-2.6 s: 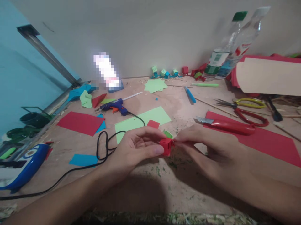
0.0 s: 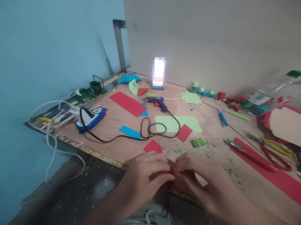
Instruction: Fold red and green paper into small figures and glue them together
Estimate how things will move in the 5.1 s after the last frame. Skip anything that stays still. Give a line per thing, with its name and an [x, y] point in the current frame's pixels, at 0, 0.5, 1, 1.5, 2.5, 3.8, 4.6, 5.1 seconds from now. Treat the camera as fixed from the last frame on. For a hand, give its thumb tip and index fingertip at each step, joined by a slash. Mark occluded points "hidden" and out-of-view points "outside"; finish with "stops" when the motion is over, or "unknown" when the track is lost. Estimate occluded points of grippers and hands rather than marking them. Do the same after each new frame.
small red paper box with folded strip: [171, 182] [166, 181] [169, 177] [163, 177] [158, 174] [160, 179] [185, 168] [206, 173]
blue hot glue gun: [157, 101] [157, 101] [157, 100] [167, 83] [187, 116] [169, 92] [167, 101] [167, 101]
left hand: [174, 174]/[175, 180] [171, 176]/[169, 175] [168, 176]/[161, 173] [164, 161]/[157, 156] [151, 151]/[148, 149] [156, 156]/[148, 153] [182, 152]/[176, 148] [205, 160]/[204, 153]
right hand: [180, 172]/[177, 182] [172, 166]/[167, 182] [155, 103]/[159, 104] [162, 93]/[164, 94] [178, 126]/[185, 125] [165, 102]/[168, 100] [185, 169]/[181, 164] [200, 163]/[198, 166]

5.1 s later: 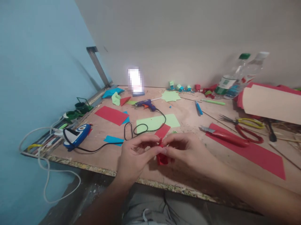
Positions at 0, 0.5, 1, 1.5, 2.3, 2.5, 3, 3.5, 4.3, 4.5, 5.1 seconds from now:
small red paper box with folded strip: [163, 158] [159, 145] [166, 131] [164, 132] [161, 130] hidden hidden hidden [163, 135] hidden hidden
small green paper box: hidden [176, 134] [177, 134] [175, 137] [170, 134] stops
left hand: [163, 147]/[159, 142] [162, 131]/[164, 129] [171, 129]/[174, 132] [169, 135]/[172, 138] [164, 134]/[166, 141] [164, 135]/[168, 140] [162, 134]/[165, 141] unknown
right hand: [157, 150]/[158, 154] [183, 135]/[179, 133] [177, 139]/[171, 134] [175, 141]/[169, 139] [172, 138]/[170, 141] [171, 138]/[169, 140] [170, 138]/[168, 140] [171, 140]/[170, 141] [171, 139]/[168, 139] [172, 140]/[167, 138] [172, 137]/[165, 135]

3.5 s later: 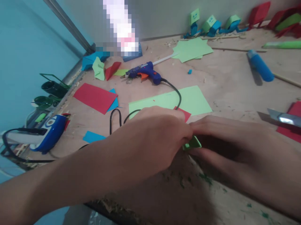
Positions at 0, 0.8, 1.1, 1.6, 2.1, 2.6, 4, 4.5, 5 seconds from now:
small green paper box: [192, 143] [192, 142] [192, 142] [193, 143] [198, 143] hidden hidden hidden [200, 147]
right hand: [194, 147]/[192, 150] [195, 145]/[187, 146] [196, 147]/[186, 146] [198, 143]/[182, 141] [197, 144]/[187, 146] [197, 145]/[188, 148] unknown

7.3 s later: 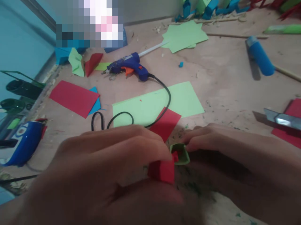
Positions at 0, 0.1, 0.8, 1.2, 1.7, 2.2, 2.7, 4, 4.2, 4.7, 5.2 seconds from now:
small red paper box with folded strip: [162, 171] [169, 168] [168, 146] [165, 139] [168, 139] [168, 140] [168, 141] [169, 140] [174, 142] [178, 151] [176, 153]
small green paper box: [180, 154] [181, 155] [180, 158] [179, 154] [180, 157] [177, 158] [179, 154] [179, 158] [180, 154] [183, 160] [182, 157]
left hand: [180, 177]/[170, 170] [187, 178]/[181, 172] [170, 151]/[170, 138] [166, 140]/[163, 127] [173, 142]/[170, 129] [179, 146]/[171, 130] [176, 144]/[162, 128] [174, 141]/[167, 129] [174, 143]/[172, 131] [169, 154]/[185, 146] [167, 157]/[188, 151]
right hand: [191, 158]/[184, 156] [191, 155]/[185, 158] [197, 158]/[186, 162] [194, 158]/[178, 154] [191, 156]/[176, 160] [187, 159]/[172, 158] [191, 158]/[180, 158] [191, 161]/[174, 157] [193, 159]/[179, 154] [193, 160]/[179, 167] [197, 162]/[187, 170]

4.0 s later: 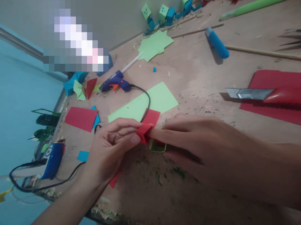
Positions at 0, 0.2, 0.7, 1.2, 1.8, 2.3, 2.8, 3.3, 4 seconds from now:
small red paper box with folded strip: [144, 133] [143, 132] [151, 140] [153, 142] [160, 145] [159, 143] [160, 145] [164, 145] [160, 145]
small green paper box: [158, 146] [158, 143] [160, 147] [161, 146] [167, 144] [166, 144] [168, 142] hidden hidden
left hand: [144, 132]/[140, 124] [143, 133]/[140, 125] [147, 144]/[153, 134] [147, 148]/[156, 138] [153, 148]/[166, 147] [155, 148]/[165, 146] [158, 150]/[166, 146] [161, 150]/[173, 147] [159, 151]/[170, 144]
right hand: [167, 147]/[154, 147] [169, 145]/[158, 143] [166, 146]/[158, 154] [172, 147]/[168, 156] [176, 143]/[164, 142] [174, 145]/[163, 145] unknown

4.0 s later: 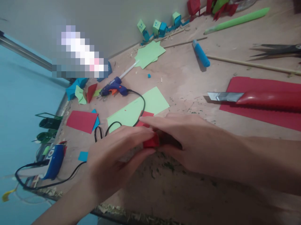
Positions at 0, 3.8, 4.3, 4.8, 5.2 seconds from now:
left hand: [151, 146]/[158, 139] [149, 146]/[159, 145] [147, 150]/[156, 138] [149, 148]/[153, 144] [145, 146]/[146, 138]

